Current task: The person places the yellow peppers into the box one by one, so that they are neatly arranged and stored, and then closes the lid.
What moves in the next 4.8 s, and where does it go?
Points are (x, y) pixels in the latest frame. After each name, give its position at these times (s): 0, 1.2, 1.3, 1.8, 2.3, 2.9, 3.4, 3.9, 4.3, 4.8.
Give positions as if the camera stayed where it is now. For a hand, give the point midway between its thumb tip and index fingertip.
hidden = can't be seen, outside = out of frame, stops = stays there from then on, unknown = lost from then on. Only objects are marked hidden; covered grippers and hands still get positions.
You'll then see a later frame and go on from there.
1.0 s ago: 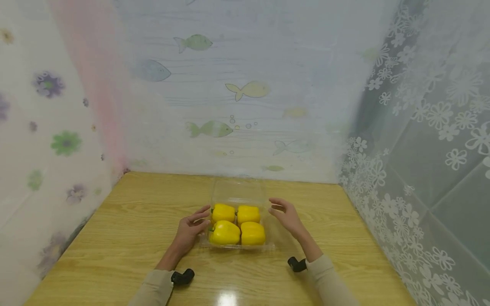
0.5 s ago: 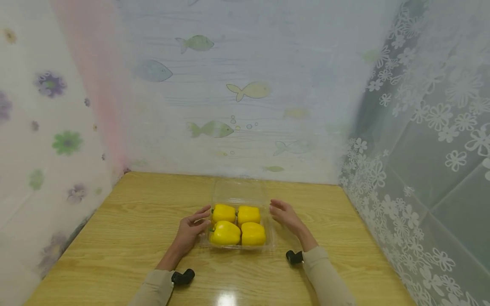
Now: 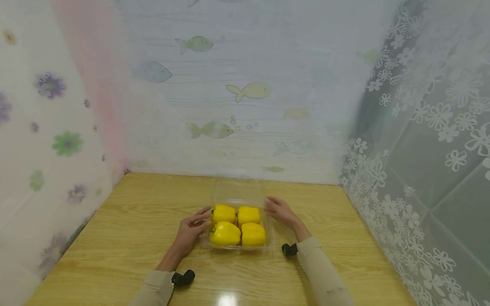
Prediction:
right hand: (265, 199) (264, 186) (265, 184) (266, 179) (267, 178) (266, 178) (267, 181) (270, 187) (272, 196) (272, 213)

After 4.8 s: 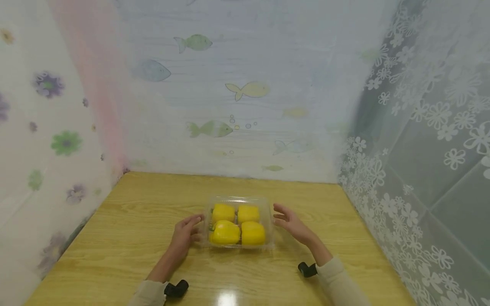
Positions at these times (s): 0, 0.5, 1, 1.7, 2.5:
left hand: (200, 216) (201, 225) (202, 229) stops
right hand: (271, 212) (270, 223) (269, 229) stops

